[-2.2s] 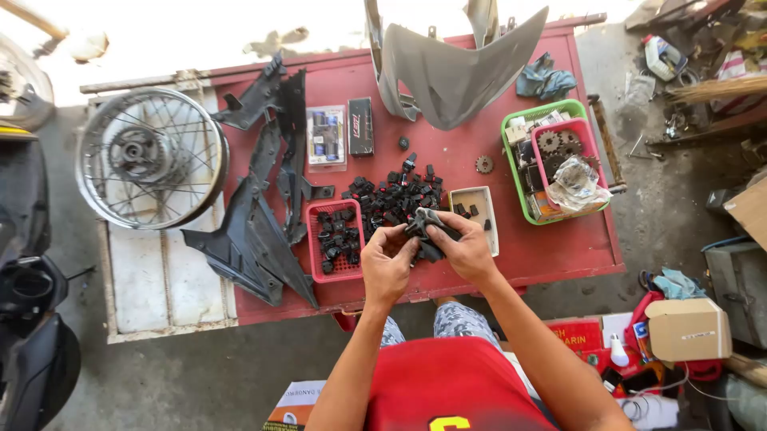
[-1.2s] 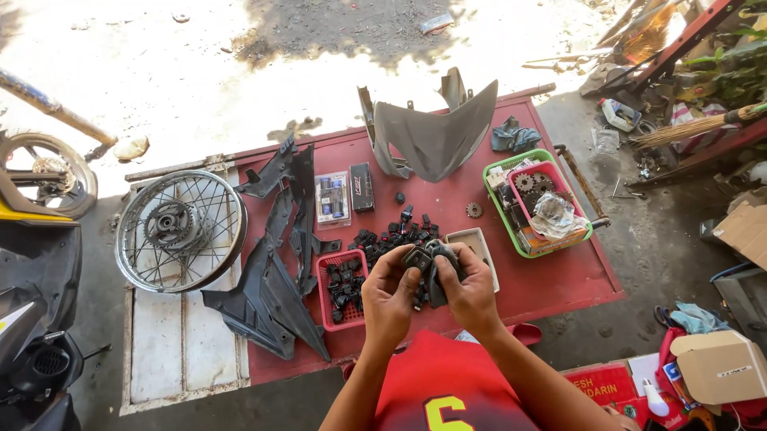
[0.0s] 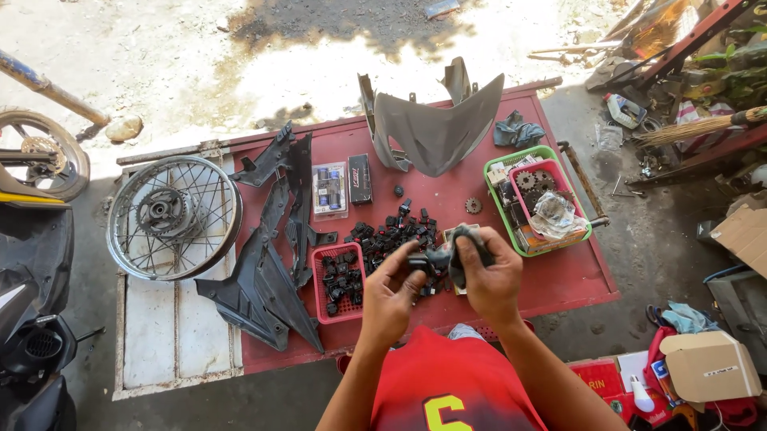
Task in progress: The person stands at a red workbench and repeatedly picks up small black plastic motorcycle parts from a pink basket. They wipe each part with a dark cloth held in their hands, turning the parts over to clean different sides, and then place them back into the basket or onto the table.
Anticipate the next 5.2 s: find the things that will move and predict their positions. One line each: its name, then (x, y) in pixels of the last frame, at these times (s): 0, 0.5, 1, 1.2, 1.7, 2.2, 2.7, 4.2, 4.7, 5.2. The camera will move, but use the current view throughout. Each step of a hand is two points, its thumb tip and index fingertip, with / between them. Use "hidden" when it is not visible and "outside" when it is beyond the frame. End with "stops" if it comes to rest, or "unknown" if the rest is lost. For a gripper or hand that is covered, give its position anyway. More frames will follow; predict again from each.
dark gray-blue cloth: (465, 251) (437, 268) (438, 271) (434, 268) (446, 254) (436, 264) (436, 263) (440, 261) (441, 273) (437, 273)
small black plastic switch: (422, 262) (421, 275) (418, 265) (415, 258) stops
left hand: (424, 273)/(417, 242) (436, 291)/(429, 271) (422, 276)/(408, 245) (410, 263)/(404, 253) (395, 257)/(401, 243) (414, 269)/(410, 241) (414, 273)/(405, 246) stops
right hand: (459, 234)/(455, 243) (427, 265)/(424, 260) (429, 265)/(424, 263) (426, 260)/(427, 258) (457, 231)/(449, 235) (418, 259)/(421, 247) (430, 256)/(424, 250) (440, 243)/(433, 249) (427, 262)/(424, 257) (426, 258)/(424, 250)

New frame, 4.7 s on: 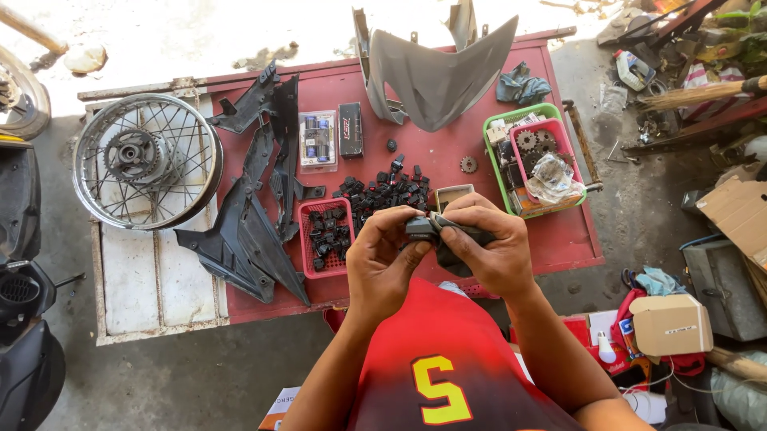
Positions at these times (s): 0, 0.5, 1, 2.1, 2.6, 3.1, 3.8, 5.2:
dark gray-blue cloth: (455, 243) (452, 243) (448, 244) (449, 255) (461, 245) (450, 247) (427, 243) (395, 246)
small black plastic switch: (421, 229) (423, 224) (423, 224) (421, 236) (420, 238) (419, 244) (395, 224) hidden
left hand: (430, 242)/(415, 213) (433, 243)/(415, 212) (437, 251)/(421, 205) (431, 244)/(415, 231) (425, 249)/(410, 215) (419, 255)/(423, 225) (392, 236)/(396, 209) (372, 240)/(371, 235)
right hand: (441, 230)/(437, 225) (441, 226)/(439, 217) (428, 241)/(435, 213) (433, 243)/(432, 235) (457, 220)/(451, 214) (433, 239)/(430, 234) (418, 228)/(415, 222) (398, 235)/(401, 234)

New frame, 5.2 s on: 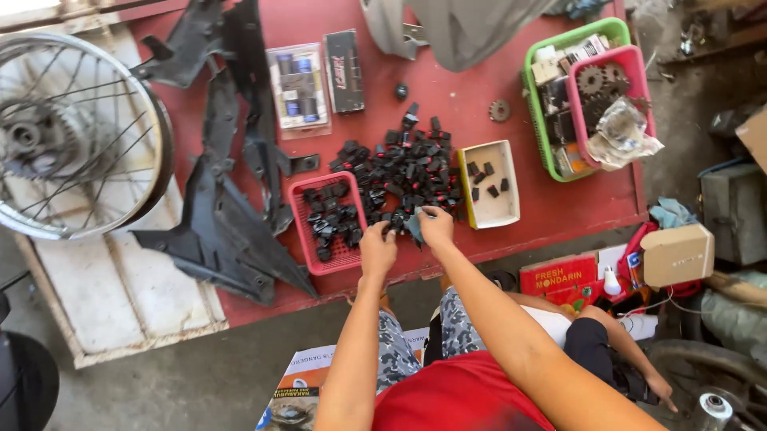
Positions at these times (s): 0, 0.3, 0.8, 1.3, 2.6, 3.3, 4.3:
dark gray-blue cloth: (415, 225) (431, 221) (436, 210) (479, 269) outside outside outside
small black plastic switch: hidden hidden (410, 207) (452, 265) outside outside outside
left hand: (394, 233)/(390, 223) (420, 215)/(407, 199) (414, 212)/(410, 205) (463, 278)/(453, 254) outside/(529, 417) outside outside
right hand: (419, 212)/(421, 208) (431, 215)/(437, 207) (444, 205)/(445, 197) (473, 267)/(465, 255) outside outside outside

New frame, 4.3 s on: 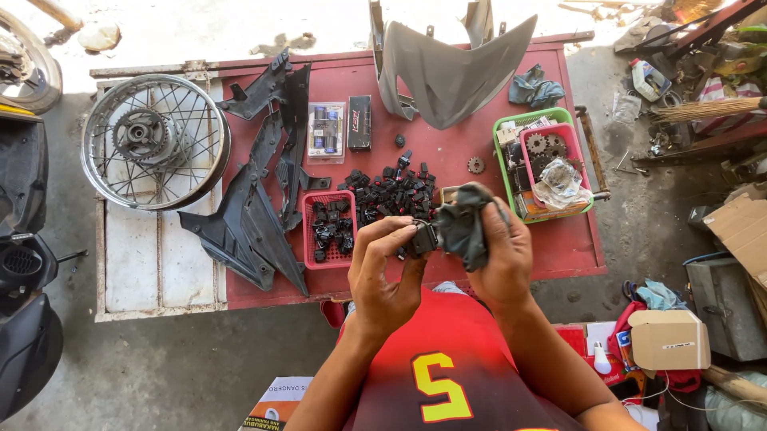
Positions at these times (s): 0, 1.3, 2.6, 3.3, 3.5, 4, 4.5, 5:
dark gray-blue cloth: (465, 225) (465, 251) (451, 248) (438, 234) (449, 232) (443, 232) (438, 228) (436, 238)
left hand: (430, 245)/(414, 227) (429, 251)/(412, 220) (433, 239)/(419, 223) (436, 239)/(410, 220) (442, 249)/(427, 227) (442, 252)/(417, 210) (421, 251)/(409, 209) (415, 250)/(407, 208)
right hand: (490, 208)/(464, 200) (485, 232)/(456, 223) (432, 246)/(427, 242) (445, 241)/(436, 230) (453, 228)/(445, 222) (442, 236)/(436, 229) (441, 244)/(432, 225) (430, 247)/(430, 221)

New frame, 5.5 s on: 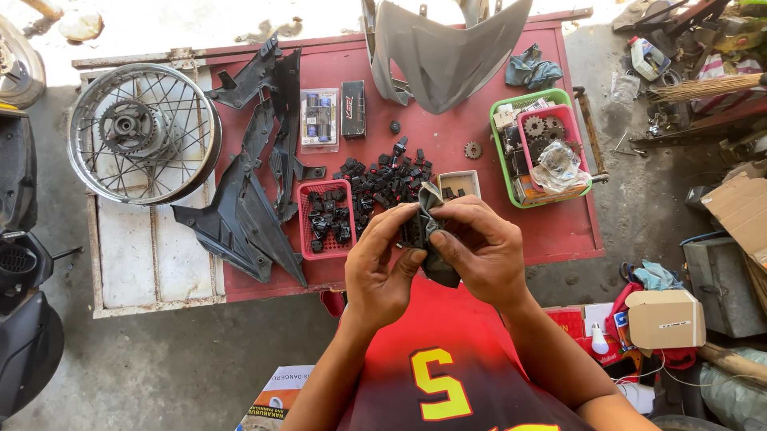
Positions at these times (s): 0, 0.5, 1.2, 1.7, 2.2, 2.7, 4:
dark gray-blue cloth: (435, 232) (457, 221) (434, 232) (447, 238) (444, 240) (446, 237) (427, 251)
small black plastic switch: (413, 229) (398, 225) (420, 229) (408, 220) (417, 223) (428, 235) (405, 234)
left hand: (430, 247)/(416, 205) (407, 237)/(383, 196) (428, 241)/(419, 205) (384, 221)/(411, 201) (400, 226)/(417, 199) (433, 248)/(422, 206) (405, 232)/(405, 221)
right hand: (428, 232)/(431, 213) (472, 208)/(465, 205) (433, 232)/(437, 225) (448, 226)/(449, 214) (442, 228)/(446, 215) (446, 232)/(446, 219) (428, 247)/(435, 234)

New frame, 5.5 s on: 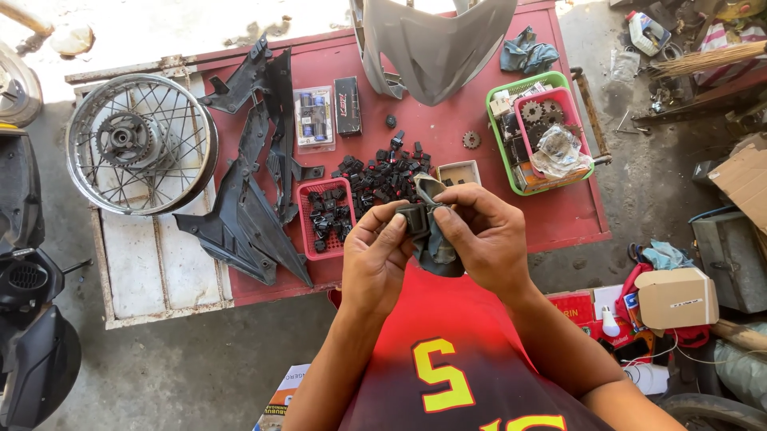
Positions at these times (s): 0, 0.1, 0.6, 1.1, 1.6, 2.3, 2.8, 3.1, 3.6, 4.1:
dark gray-blue cloth: (437, 231) (436, 230) (425, 233) (384, 226) (330, 222) (406, 219) (410, 216) (406, 181) (400, 195) (405, 188)
small black plastic switch: (413, 219) (408, 212) (407, 217) (373, 215) (324, 240) hidden hidden hidden hidden hidden
small black plastic switch: hidden hidden hidden hidden hidden hidden (369, 196) (372, 162) (379, 165) (362, 186)
left hand: (399, 218)/(405, 203) (390, 214)/(396, 201) (403, 220)/(401, 213) (372, 217)/(368, 210) (328, 232)/(326, 235) (382, 207)/(373, 201) (374, 196)/(367, 195) (377, 166)/(366, 156) (394, 178)/(377, 147) (376, 194)/(357, 167)
right hand: (438, 214)/(436, 205) (446, 213)/(440, 206) (425, 223)/(429, 209) (390, 213)/(384, 203) (331, 216)/(327, 211) (412, 204)/(409, 201) (413, 200)/(410, 198) (415, 165)/(411, 157) (399, 171)/(394, 167) (409, 178)/(404, 167)

